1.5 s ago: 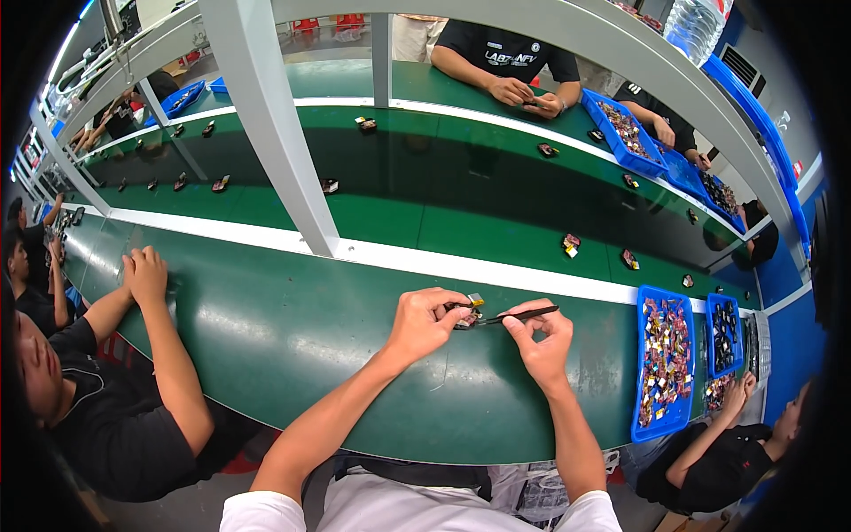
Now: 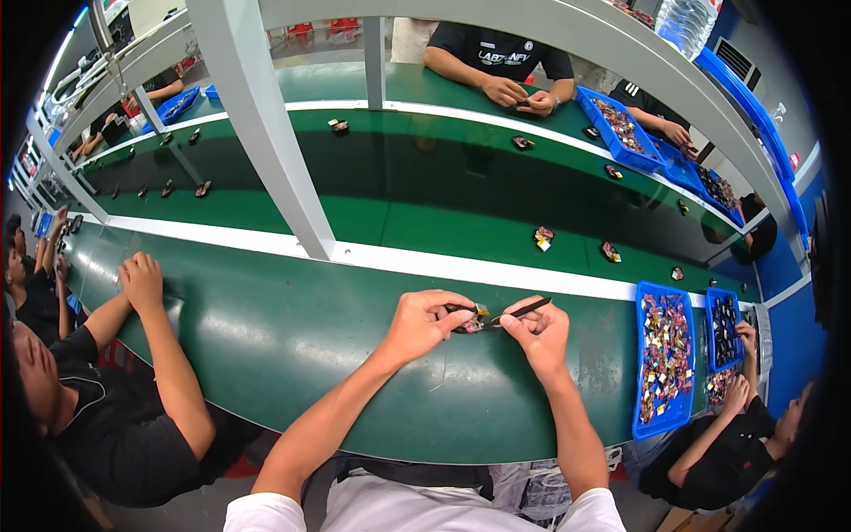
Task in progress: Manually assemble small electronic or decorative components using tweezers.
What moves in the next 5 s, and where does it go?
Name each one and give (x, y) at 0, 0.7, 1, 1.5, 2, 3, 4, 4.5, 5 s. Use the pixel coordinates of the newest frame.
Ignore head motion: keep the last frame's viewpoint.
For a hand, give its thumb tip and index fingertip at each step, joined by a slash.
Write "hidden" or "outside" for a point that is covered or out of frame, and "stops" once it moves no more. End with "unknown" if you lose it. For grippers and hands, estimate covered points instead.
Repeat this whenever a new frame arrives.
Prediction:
black tweezers: (519, 311) (521, 310) (518, 317) (513, 323) (512, 323) (513, 320) (509, 341) (501, 346) (498, 333)
right hand: (502, 317)/(508, 311) (505, 315)/(510, 309) (501, 317)/(507, 311) (497, 323)/(501, 320) (496, 323)/(502, 320) (496, 323)/(503, 318) (486, 333)/(492, 332) (479, 336)/(482, 338) (480, 329)/(486, 327)

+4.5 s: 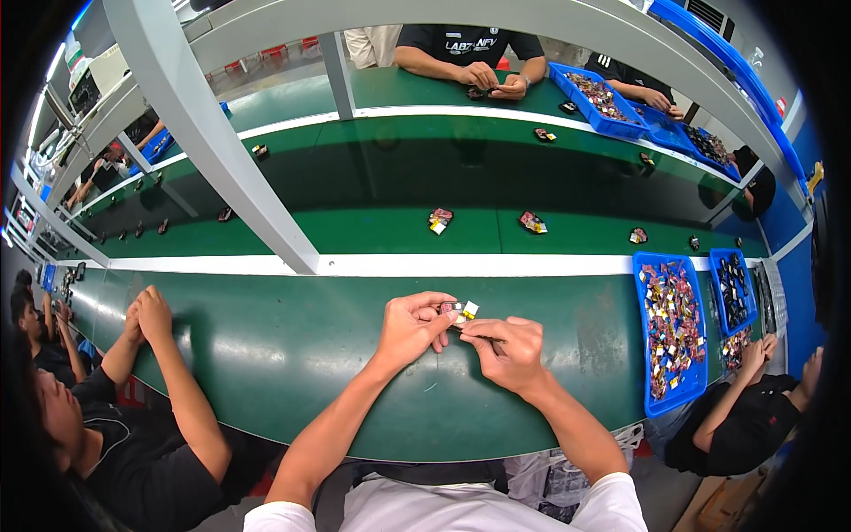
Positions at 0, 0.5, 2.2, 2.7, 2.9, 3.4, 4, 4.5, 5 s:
black tweezers: (492, 339) (488, 327) (486, 322) (493, 310) (497, 307) (496, 308) (507, 295) (500, 304) (503, 303)
small black electronic module with circuit board: (457, 313) (462, 312) (466, 305) (434, 225) (440, 221) (421, 222) (393, 223) stops
small black electronic module with circuit board: (532, 222) (532, 222) (532, 222) (532, 222) (532, 222) (525, 225) (467, 302) (452, 301) (452, 302)
left hand: (454, 313)/(455, 304) (453, 307)/(455, 300) (451, 303)/(449, 298) (430, 222)/(427, 221) (428, 201)/(424, 196) (456, 215)/(451, 215) (450, 289)/(448, 290) (455, 295)/(452, 295) (456, 294)/(454, 295)
right hand: (469, 332)/(471, 333) (470, 325)/(475, 322) (474, 321)/(479, 318) (482, 310)/(488, 306) (484, 306)/(490, 301) (484, 307)/(490, 303) (490, 301)/(496, 293) (485, 307)/(492, 301) (484, 308)/(490, 301)

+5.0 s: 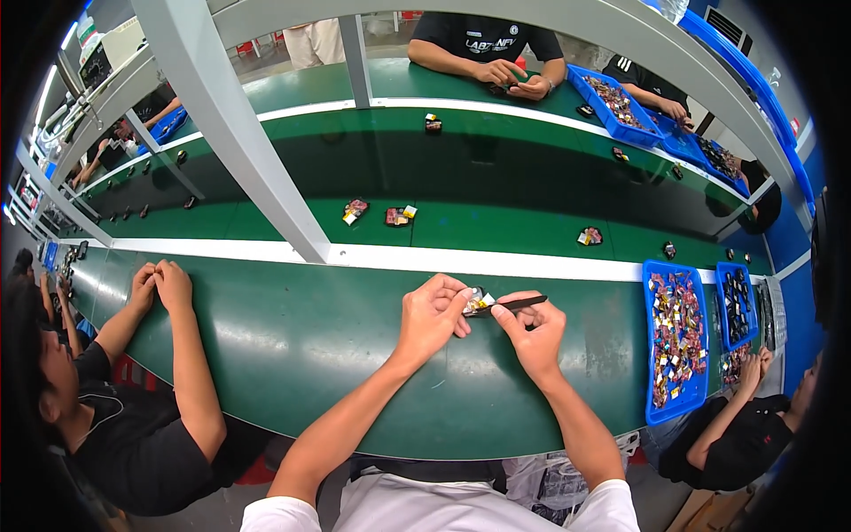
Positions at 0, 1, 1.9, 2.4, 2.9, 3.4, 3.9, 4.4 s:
black tweezers: (516, 303) (520, 304) (515, 311) (513, 308) (510, 319) (508, 321) (505, 320) (501, 328)
right hand: (497, 308)/(503, 301) (503, 306)/(510, 301) (498, 310)/(503, 305) (497, 312)/(504, 306) (494, 318)/(500, 314) (492, 320)/(498, 317) (491, 319)/(498, 315) (491, 323)/(493, 324)

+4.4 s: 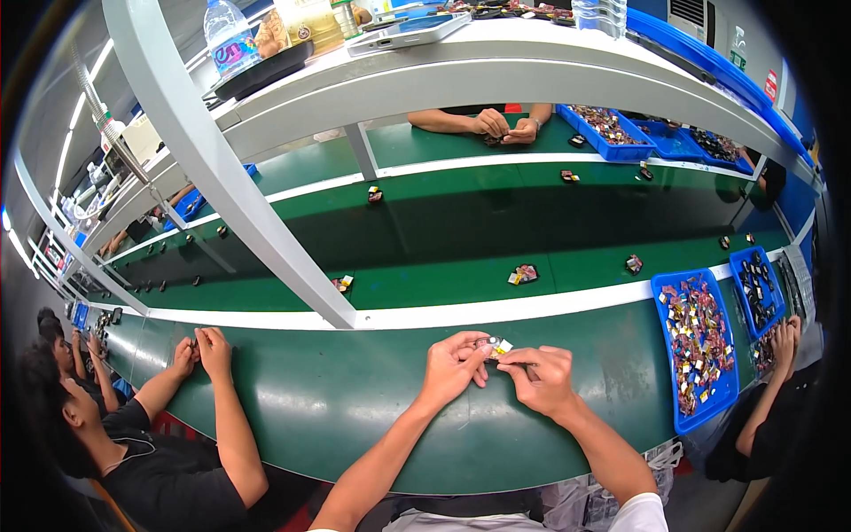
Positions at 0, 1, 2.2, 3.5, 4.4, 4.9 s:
black tweezers: (516, 364) (524, 339) (529, 332) (526, 343) stops
small black electronic module with circuit board: (495, 348) (371, 271) stops
small black electronic module with circuit board: (523, 275) (523, 275) (469, 323) (479, 347) stops
left hand: (488, 346)/(489, 339) (419, 240)/(407, 236) (451, 313)/(452, 310) (478, 348)/(477, 340) (477, 348)/(481, 340) (475, 345)/(485, 339)
right hand: (506, 361)/(508, 362) (513, 340)/(520, 337) (517, 335)/(523, 332) (512, 348)/(515, 342) stops

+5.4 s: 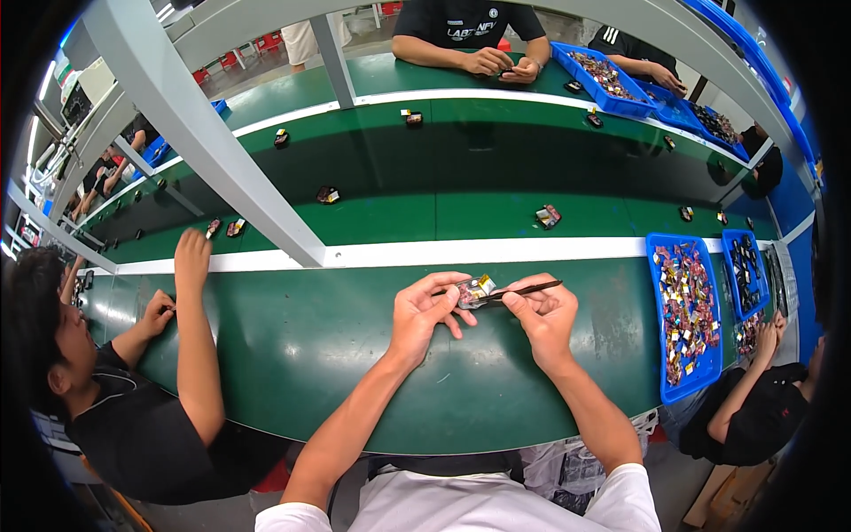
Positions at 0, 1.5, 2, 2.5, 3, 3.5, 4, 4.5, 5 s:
black tweezers: (524, 290) (516, 300) (514, 299) (512, 306) (511, 309) (513, 323) (512, 320) (505, 326) (497, 333)
left hand: (458, 287)/(467, 277) (456, 288)/(469, 280) (457, 291)/(469, 284) (455, 287)/(466, 282) (455, 289)/(467, 282) (453, 289)/(467, 287) (464, 297)/(468, 284) (467, 303)/(468, 285) (462, 304)/(463, 294)
right hand: (506, 296)/(512, 287) (495, 304)/(502, 295) (496, 304)/(501, 296) (494, 309)/(500, 300) (492, 312)/(497, 307) (489, 318)/(495, 319) (489, 318)/(497, 316) (486, 320)/(491, 321) (479, 326)/(480, 327)

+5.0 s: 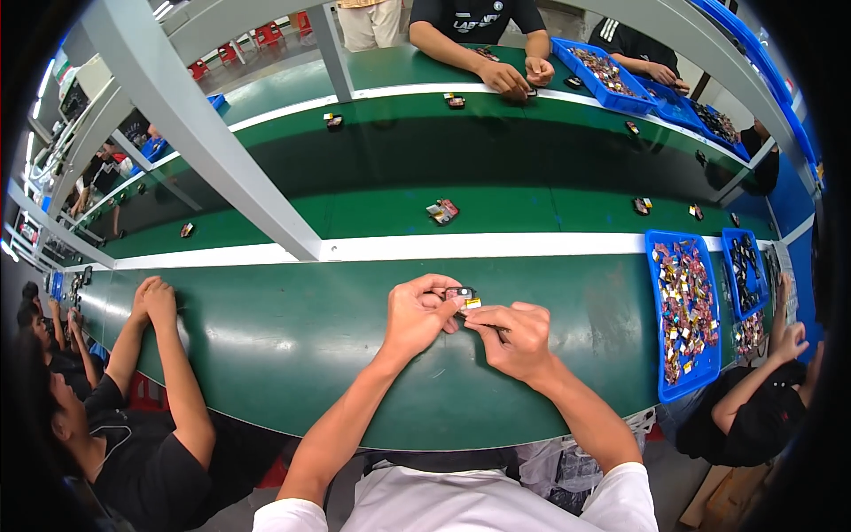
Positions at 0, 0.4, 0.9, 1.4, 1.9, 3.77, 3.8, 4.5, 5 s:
black tweezers: (492, 327) (501, 292) (520, 277) (504, 286) (508, 285) (511, 284) (511, 284) (508, 288) (515, 280)
small black electronic module with circuit board: (461, 299) (452, 272) (394, 246) (298, 203) stops
small black electronic module with circuit board: (441, 211) (441, 211) (441, 211) (441, 211) (441, 211) (461, 280) (461, 279) (465, 279) (469, 283)
left hand: (457, 297)/(458, 287) (447, 268)/(444, 259) (428, 192)/(428, 178) outside (506, 377)/(497, 360) (449, 276)/(451, 270) (451, 276)/(452, 269) (454, 280)/(452, 266) (459, 284)/(459, 270)
right hand: (474, 320)/(474, 321) (492, 291)/(498, 292) (510, 276)/(516, 271) (490, 286)/(496, 277) stops

